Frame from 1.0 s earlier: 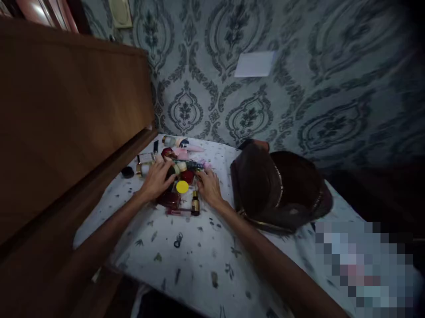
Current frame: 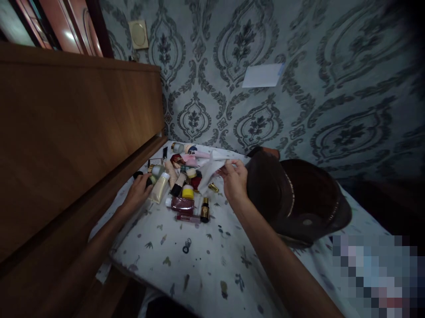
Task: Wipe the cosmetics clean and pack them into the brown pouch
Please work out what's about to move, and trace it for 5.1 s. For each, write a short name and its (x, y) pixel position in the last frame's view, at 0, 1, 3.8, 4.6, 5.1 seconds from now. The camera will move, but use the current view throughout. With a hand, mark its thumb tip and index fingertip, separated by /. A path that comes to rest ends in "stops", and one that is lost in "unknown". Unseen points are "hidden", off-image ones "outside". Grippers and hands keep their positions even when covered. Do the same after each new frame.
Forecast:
white wipe: (209, 170) (166, 166) (173, 150) (192, 217) (197, 235)
frosted jar with gold lid: (177, 148) (177, 148) (182, 140) (224, 200) (221, 222)
left hand: (152, 184)/(153, 175) (166, 163)/(169, 159) (187, 146)/(184, 138) (219, 188)/(215, 193) (238, 209)/(240, 212)
right hand: (225, 159)/(228, 163) (200, 211)/(197, 198) (208, 195)/(205, 192) (213, 206)/(222, 192) (205, 227)/(214, 205)

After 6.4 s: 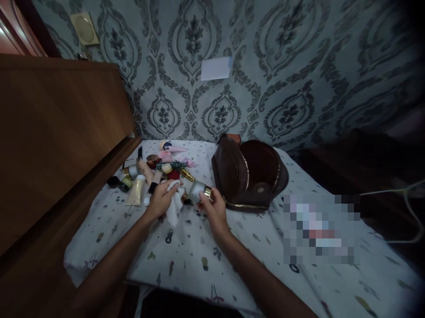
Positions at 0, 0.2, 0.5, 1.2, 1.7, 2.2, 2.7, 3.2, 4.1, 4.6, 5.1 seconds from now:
white wipe: (175, 203) (187, 196) (173, 220) (171, 216) (161, 196) (184, 204) (176, 201) (176, 210) (188, 216) (188, 218) (194, 215)
frosted jar with gold lid: (201, 192) (195, 199) (190, 203) (192, 188) (189, 183) (192, 185) (190, 193) (193, 215) (197, 216) (199, 217) (201, 218)
left hand: (180, 185)/(184, 186) (189, 195)/(195, 187) (187, 189)/(195, 192) (187, 183)/(184, 189) (170, 166)/(170, 173) (180, 167)/(185, 175) (168, 167)/(179, 178) (182, 187)/(182, 180) (191, 211)/(190, 203) (189, 219)/(192, 207) (193, 221)/(197, 207)
right hand: (199, 192)/(201, 191) (189, 202)/(194, 192) (181, 210)/(189, 192) (189, 194)/(194, 178) (186, 187)/(193, 174) (183, 195)/(190, 180) (181, 202)/(187, 187) (191, 229)/(194, 207) (189, 230)/(193, 207) (194, 234)/(193, 204) (191, 235)/(195, 214)

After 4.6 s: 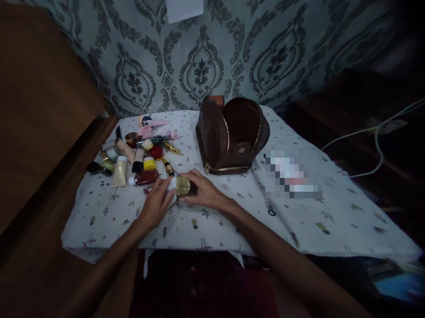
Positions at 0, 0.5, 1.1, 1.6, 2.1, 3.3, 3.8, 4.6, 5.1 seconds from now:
white wipe: (172, 188) (177, 184) (182, 188) (176, 189) (164, 196) (198, 202) (190, 181) (197, 192) (179, 187)
frosted jar with gold lid: (183, 185) (185, 186) (186, 188) (185, 188) (179, 190) (203, 197) (195, 198) (201, 192) (188, 192)
left hand: (173, 189)/(175, 178) (177, 190)/(180, 177) (183, 198)/(183, 175) (182, 197)/(173, 185) (163, 193)/(165, 185) (184, 206)/(202, 193) (200, 178)/(189, 187) (191, 199)/(202, 184) (189, 205)/(189, 181)
right hand: (179, 201)/(176, 175) (178, 202)/(180, 183) (182, 202)/(186, 189) (182, 203)/(176, 175) (179, 202)/(176, 180) (203, 207)/(199, 186) (203, 207)/(200, 188) (200, 199)/(199, 182) (193, 205)/(191, 184)

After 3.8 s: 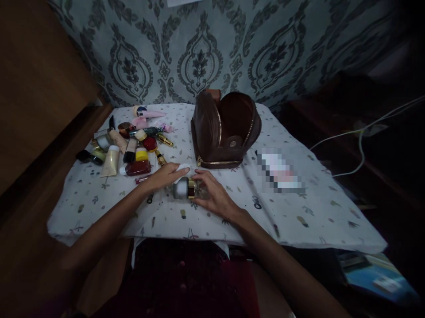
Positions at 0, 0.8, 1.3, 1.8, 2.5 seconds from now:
white wipe: (181, 171) (186, 182) (169, 177) (181, 181) (170, 175)
frosted jar with gold lid: (185, 188) (191, 182) (177, 182) (188, 179) (183, 179)
left hand: (190, 169)/(179, 178) (181, 189)/(191, 175) (178, 194)/(179, 172) (171, 188)/(184, 173) (165, 181)/(170, 178)
right hand: (192, 198)/(189, 179) (189, 190)/(190, 173) (182, 194)/(181, 175) (185, 182)/(185, 167) (185, 181)/(186, 173)

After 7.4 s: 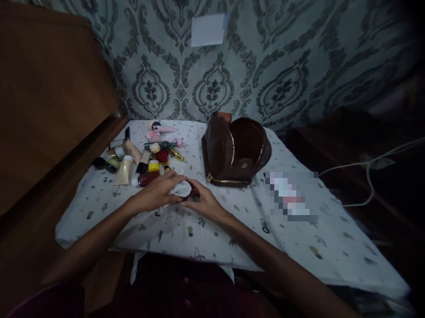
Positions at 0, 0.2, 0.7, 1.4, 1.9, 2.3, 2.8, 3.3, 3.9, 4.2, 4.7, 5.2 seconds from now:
white wipe: (181, 188) (177, 197) (192, 196) (185, 188) (178, 194) (181, 193) (181, 196) (186, 194) (186, 196) (178, 196) stops
dark red jar with rose-gold lid: (188, 189) (190, 197) (196, 202) (191, 197) (190, 196) (194, 197) (195, 200) (196, 200) (197, 197) (190, 194) (186, 196) (186, 195)
left hand: (183, 197)/(188, 181) (184, 191)/(184, 189) (193, 177)/(193, 181) (184, 188)/(180, 189) (179, 196)/(180, 187) (185, 205)/(182, 184) (185, 208)/(184, 184) (186, 207)/(191, 191) (170, 207)/(190, 207) (169, 203)/(179, 207) (186, 207)/(182, 188) (186, 205)/(180, 194)
right hand: (179, 203)/(181, 180) (179, 207)/(182, 190) (182, 208)/(184, 198) (181, 208)/(184, 194) (181, 209)/(183, 189) (184, 206)/(187, 190) (183, 209)/(183, 185) (183, 209)/(182, 186) (187, 206)/(184, 182) (185, 207)/(185, 183) stops

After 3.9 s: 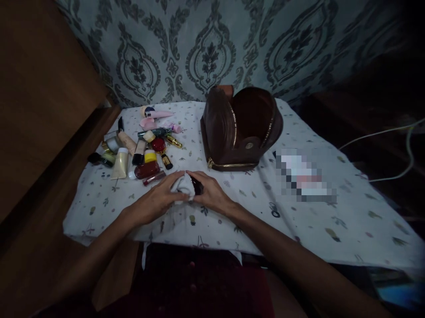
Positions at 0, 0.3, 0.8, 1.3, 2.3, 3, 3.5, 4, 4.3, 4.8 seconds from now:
white wipe: (184, 185) (175, 186) (172, 187) (173, 187) (174, 186) (169, 190) (176, 189) (177, 179) (178, 186) (172, 176)
dark red jar with rose-gold lid: (195, 186) (188, 184) (184, 186) (185, 185) (176, 197) (182, 196) (183, 193) (183, 192) (184, 193) (183, 188)
left hand: (168, 198)/(189, 196) (166, 194)/(177, 198) (184, 197)/(179, 177) (185, 195)/(178, 184) (171, 185)/(177, 188) (174, 184)/(172, 193) (168, 194)/(175, 187) (171, 189)/(180, 179) (170, 195)/(182, 184) (170, 184)/(179, 174)
right hand: (187, 196)/(182, 171) (185, 196)/(182, 172) (186, 197)/(182, 174) (184, 196)/(183, 175) (182, 207)/(177, 182) (187, 208)/(179, 183) (188, 202)/(183, 178) (186, 196)/(181, 175) (186, 194)/(181, 176) (187, 195)/(183, 169)

